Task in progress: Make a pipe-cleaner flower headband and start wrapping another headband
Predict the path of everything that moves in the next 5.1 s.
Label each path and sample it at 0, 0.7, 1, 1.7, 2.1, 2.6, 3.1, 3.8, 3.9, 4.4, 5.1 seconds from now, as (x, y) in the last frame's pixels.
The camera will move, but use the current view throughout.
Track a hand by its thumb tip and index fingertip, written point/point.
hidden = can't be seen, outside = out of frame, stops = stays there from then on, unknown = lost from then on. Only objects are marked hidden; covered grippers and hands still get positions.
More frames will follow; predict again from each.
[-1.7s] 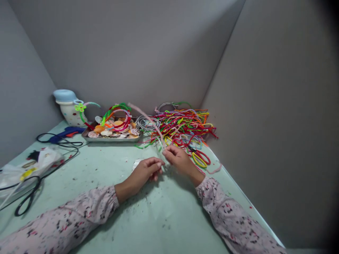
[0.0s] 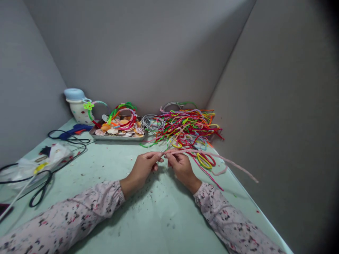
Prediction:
light pink pipe cleaner: (212, 155) (208, 169) (209, 158) (205, 163) (209, 160) (213, 151) (214, 154) (212, 175) (211, 182) (199, 186) (198, 192)
thin white headband: (168, 149) (166, 152) (166, 149) (165, 153) (169, 148) (169, 150) (167, 152) (164, 153) (164, 153) (163, 154) (163, 156)
right hand: (168, 154)/(165, 155) (164, 157)/(163, 156) (164, 157)/(167, 151) (165, 157)/(162, 156) (166, 156)/(163, 153) (168, 155)/(166, 153) (167, 156)/(164, 154) (165, 158)/(163, 154) (166, 158)/(163, 152) (167, 160)/(163, 156) (167, 162)/(163, 158)

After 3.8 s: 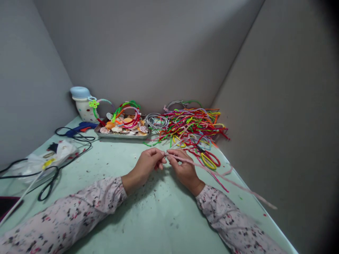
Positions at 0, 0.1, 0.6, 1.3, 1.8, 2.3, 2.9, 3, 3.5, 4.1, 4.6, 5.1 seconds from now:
light pink pipe cleaner: (218, 176) (217, 183) (204, 187) (204, 192) (204, 195) (222, 190) (232, 186) (237, 173) (238, 164) (232, 151) (217, 138) (195, 127)
thin white headband: (168, 152) (168, 152) (167, 153) (168, 155) (168, 155) (168, 155) (168, 155) (168, 156) (168, 159) (169, 158) (168, 158) (166, 151)
left hand: (166, 152)/(165, 158) (166, 152)/(165, 158) (165, 152)/(164, 156) (166, 154)/(166, 159) (166, 155)/(165, 159) (165, 156)/(166, 160) (166, 157)/(167, 161) (166, 157)/(167, 161) (167, 158)/(169, 161) (167, 161)/(168, 163) (165, 162)/(165, 165) (163, 163)/(164, 164)

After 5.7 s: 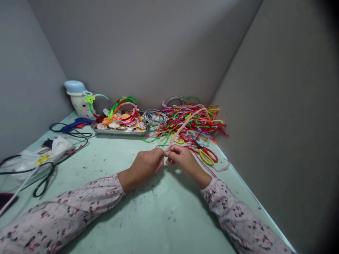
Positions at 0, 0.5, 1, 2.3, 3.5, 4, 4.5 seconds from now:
light pink pipe cleaner: (184, 123) (185, 122) (178, 129) (219, 117) (212, 186) (201, 186) (202, 185)
left hand: (160, 158)/(161, 160) (161, 157)/(164, 158) (161, 158)/(162, 160) (164, 152)/(165, 157) (163, 151)/(163, 155) (163, 149)/(162, 156) (163, 153)/(165, 154)

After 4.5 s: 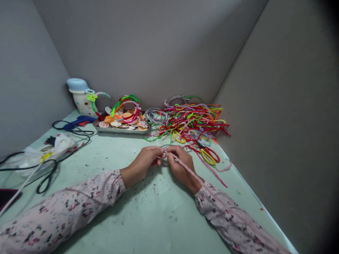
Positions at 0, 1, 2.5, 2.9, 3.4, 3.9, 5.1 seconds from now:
light pink pipe cleaner: (204, 186) (217, 191) (212, 191) (210, 190) (236, 179) (245, 155) (206, 126)

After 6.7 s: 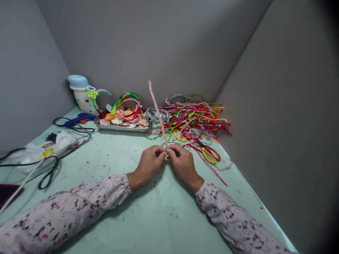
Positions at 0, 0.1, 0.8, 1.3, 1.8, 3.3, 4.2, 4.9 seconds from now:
light pink pipe cleaner: (158, 113) (164, 116) (165, 113) (161, 115) (157, 126) (159, 123) (165, 121) (167, 126)
thin white headband: (168, 144) (169, 144) (171, 147) (170, 145) (169, 147) (180, 148) (185, 149) (191, 141)
left hand: (167, 152)/(168, 153) (167, 152)/(169, 153) (163, 150)/(165, 151) (164, 148)/(165, 151) (162, 147)/(161, 154) (165, 146)/(165, 152) (166, 145)/(166, 151) (164, 150)/(165, 150)

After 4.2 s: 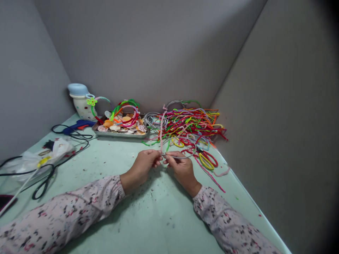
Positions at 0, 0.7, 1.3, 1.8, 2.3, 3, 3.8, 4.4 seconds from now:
light pink pipe cleaner: (162, 128) (164, 133) (167, 120) (163, 132) (164, 132) (162, 132) (163, 133) (164, 135)
thin white headband: (181, 156) (187, 147) (187, 152) (185, 148) stops
left hand: (163, 152)/(163, 158) (161, 156)/(162, 157) (160, 159)/(159, 159) (163, 153)/(165, 156) (163, 154)/(165, 152) (163, 156)/(166, 156) stops
right hand: (167, 156)/(165, 155) (167, 161)/(164, 159) (167, 165)/(162, 162) (170, 157)/(168, 154) (171, 155)/(169, 152) (170, 157)/(168, 154) stops

